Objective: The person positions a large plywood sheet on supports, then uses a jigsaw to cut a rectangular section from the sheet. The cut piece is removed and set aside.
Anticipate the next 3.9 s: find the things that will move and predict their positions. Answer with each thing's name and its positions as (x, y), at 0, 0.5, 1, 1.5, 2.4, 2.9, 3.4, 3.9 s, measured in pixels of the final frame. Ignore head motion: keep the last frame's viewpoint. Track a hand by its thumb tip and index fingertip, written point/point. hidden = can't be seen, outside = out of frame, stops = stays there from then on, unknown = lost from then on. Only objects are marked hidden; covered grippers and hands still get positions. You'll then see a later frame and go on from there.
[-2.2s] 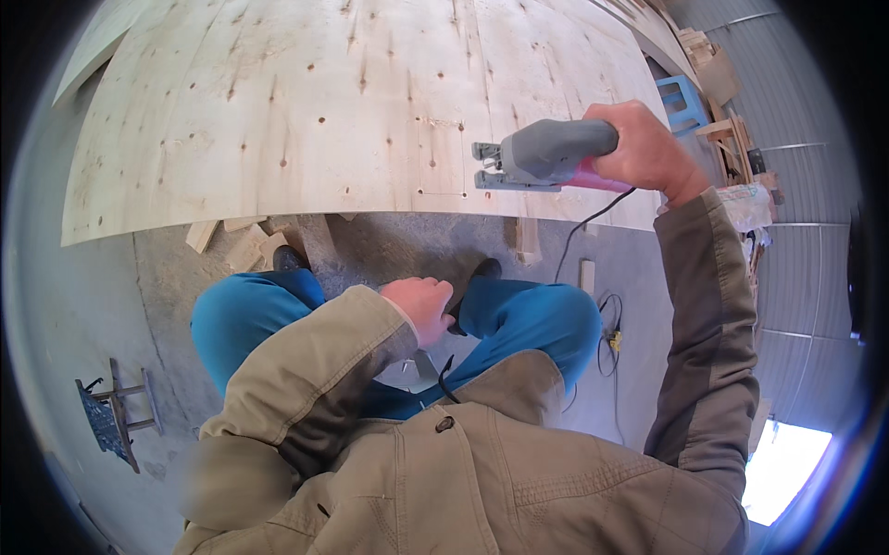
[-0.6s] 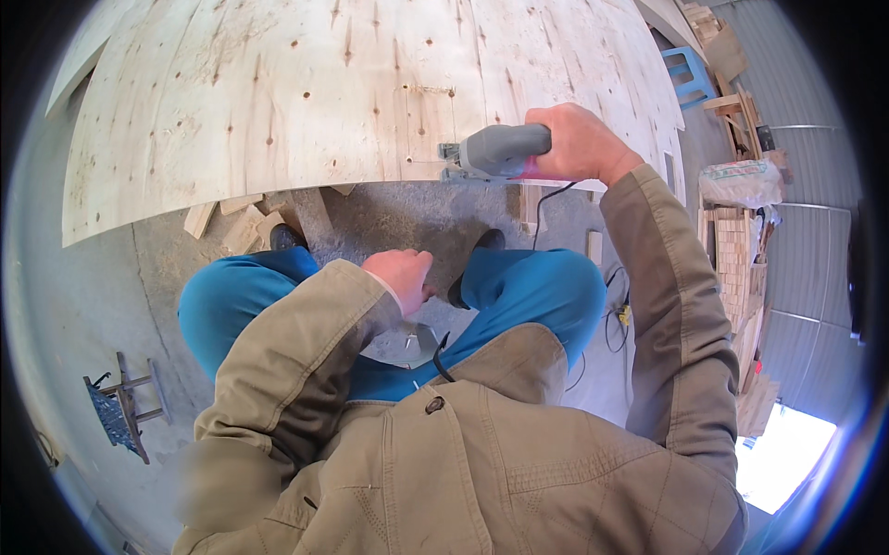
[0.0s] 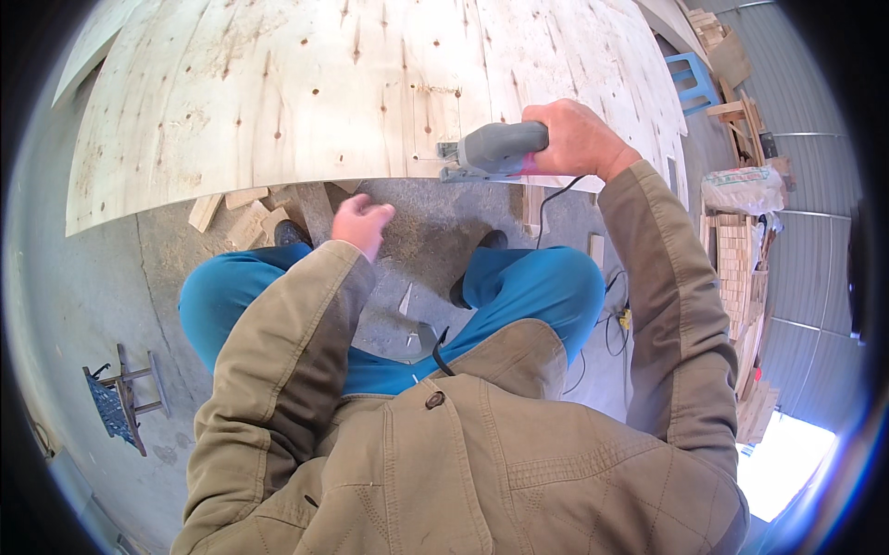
grey and red jigsaw: (497, 151) (487, 150) (477, 149) (470, 147) (460, 145) (461, 145) (466, 149) (468, 151)
left hand: (389, 205)/(368, 196) (306, 169)/(313, 168) (305, 165)/(309, 168) (306, 166)/(311, 167) (307, 167)/(312, 167) (308, 165)/(315, 165) (325, 169)/(331, 167) (341, 162)/(341, 161)
right hand: (524, 161)/(534, 142) (517, 153)/(526, 140) (516, 152)/(515, 138) (510, 147)/(507, 134) (495, 145)/(495, 130) (501, 152)/(496, 135) (497, 150)/(500, 135) (505, 151)/(506, 129)

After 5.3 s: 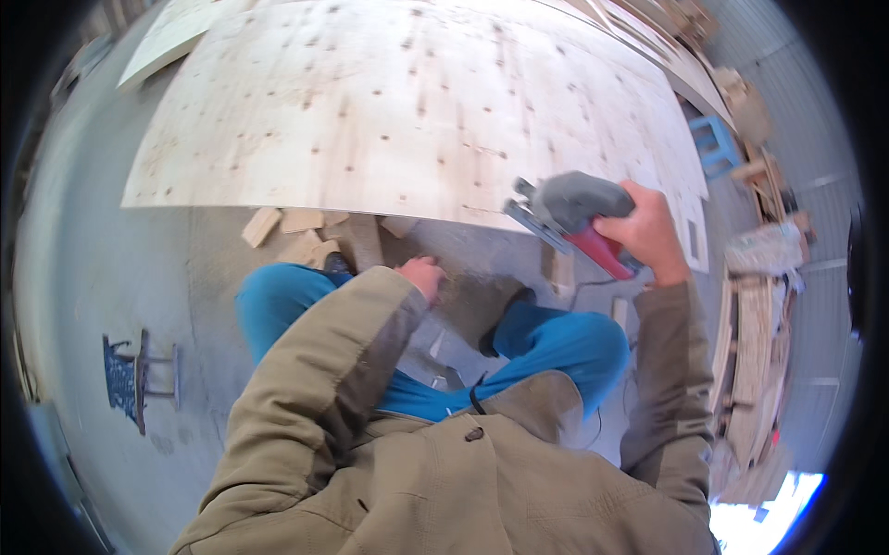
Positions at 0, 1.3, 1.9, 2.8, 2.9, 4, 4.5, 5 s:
left hand: (440, 296)/(441, 282) (445, 241)/(442, 248) (552, 341)/(583, 180) (541, 417)/(674, 250) (546, 405)/(676, 239) (431, 170)/(431, 139) (460, 190)/(434, 144) (457, 188)/(433, 148)
right hand: (604, 220)/(610, 204) (592, 235)/(597, 229) (594, 234)/(598, 225) (595, 234)/(597, 224) (595, 235)/(597, 225) (588, 236)/(595, 226) stops

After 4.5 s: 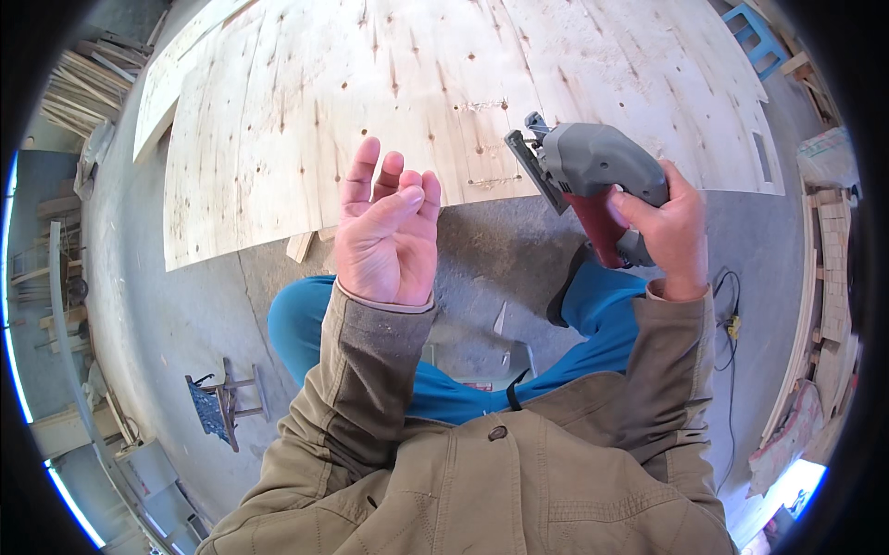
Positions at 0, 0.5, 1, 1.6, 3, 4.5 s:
left hand: (409, 193)/(372, 142) (410, 190)/(379, 144) (359, 174)/(391, 155) (354, 273)/(302, 144) outside (341, 178)/(389, 158)

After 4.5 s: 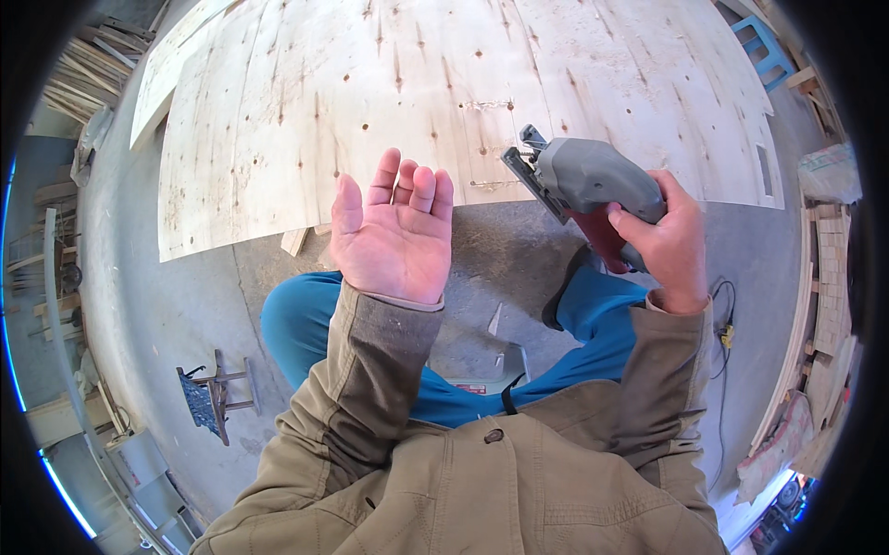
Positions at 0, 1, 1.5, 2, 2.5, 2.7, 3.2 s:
left hand: (340, 178)/(391, 158) (415, 175)/(418, 154) (435, 190)/(424, 154) (448, 202)/(438, 170) (464, 241)/(470, 248) (452, 242)/(457, 230) (446, 230)/(457, 224)

